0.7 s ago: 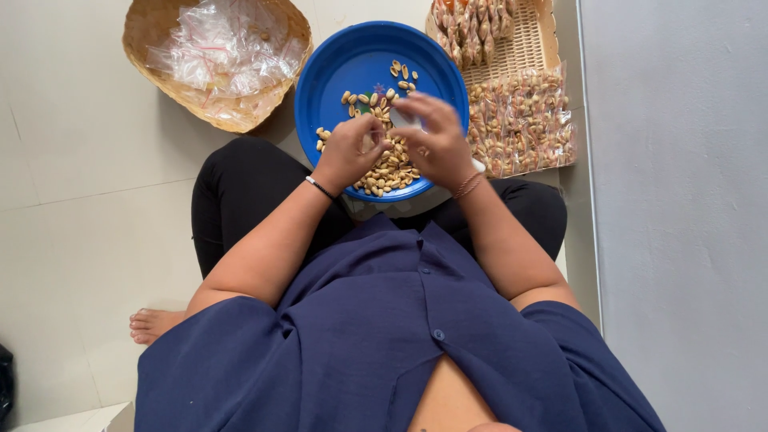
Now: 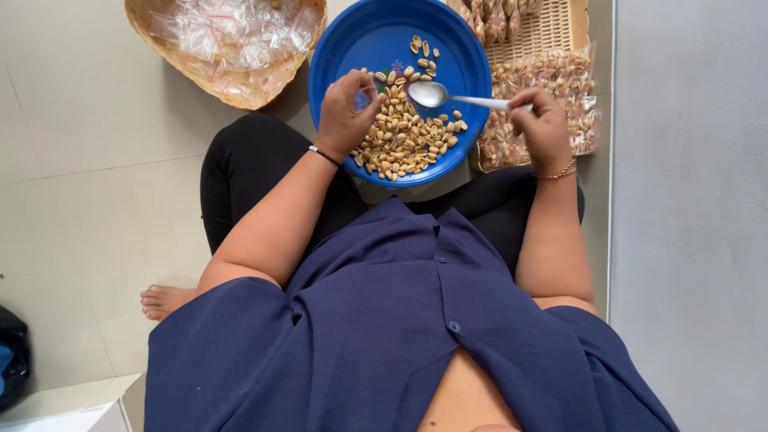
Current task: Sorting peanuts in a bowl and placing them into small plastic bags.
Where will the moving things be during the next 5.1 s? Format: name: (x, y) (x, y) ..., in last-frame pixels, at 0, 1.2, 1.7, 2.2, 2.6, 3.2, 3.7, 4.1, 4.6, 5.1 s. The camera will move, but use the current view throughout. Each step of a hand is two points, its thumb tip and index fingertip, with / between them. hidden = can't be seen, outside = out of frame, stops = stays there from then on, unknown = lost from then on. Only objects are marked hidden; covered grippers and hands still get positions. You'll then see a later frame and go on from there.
metal spoon: (462, 100) (474, 98) (448, 98) (410, 108) (479, 69) (431, 107) (472, 91) (451, 102) (428, 121) (453, 112)
small clear plastic bag: (362, 100) (368, 102) (379, 107) (383, 107) (371, 100) (361, 98) (370, 101) (382, 109) (387, 114) (386, 115)
left hand: (382, 98)/(372, 89) (383, 96)/(375, 91) (387, 108)/(386, 93) (383, 100)/(393, 93) (390, 99)/(380, 90) (381, 96)/(368, 88) (383, 100)/(376, 90) (383, 111)/(387, 99) (397, 119)/(393, 102) (396, 115)/(392, 108)
right hand: (515, 114)/(511, 106) (532, 81)/(511, 88) (484, 78)/(471, 84) (415, 103)/(420, 100) (508, 57)/(503, 59) (458, 89)/(446, 98) (524, 66)/(509, 76) (484, 83)/(477, 90) (443, 120)/(441, 119) (487, 101)/(472, 112)

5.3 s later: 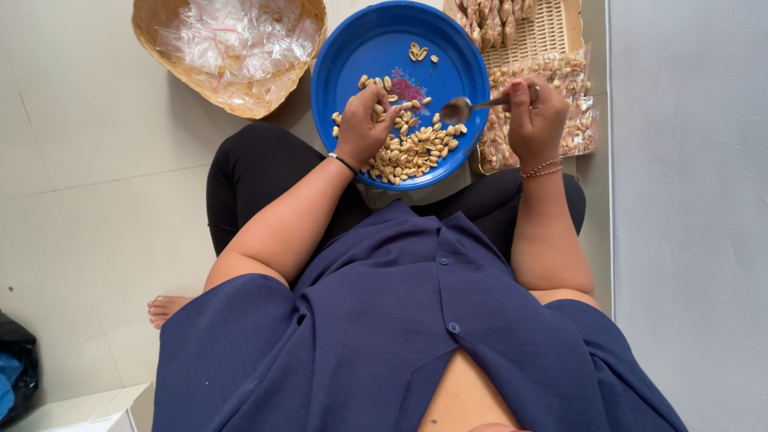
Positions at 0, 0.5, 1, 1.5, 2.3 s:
metal spoon: (487, 104) (486, 92) (477, 92) (457, 118) (462, 113)
small clear plastic bag: (380, 113) (382, 112) (384, 110) (382, 101) (400, 125)
left hand: (398, 109)/(387, 106) (397, 112)/(390, 101) (399, 114)/(393, 101) (391, 103)/(387, 88) (398, 118)/(399, 116)
right hand: (515, 79)/(505, 92) (545, 66)/(520, 78) (532, 70)/(512, 80) (490, 106)/(502, 97) (409, 123)/(411, 110)

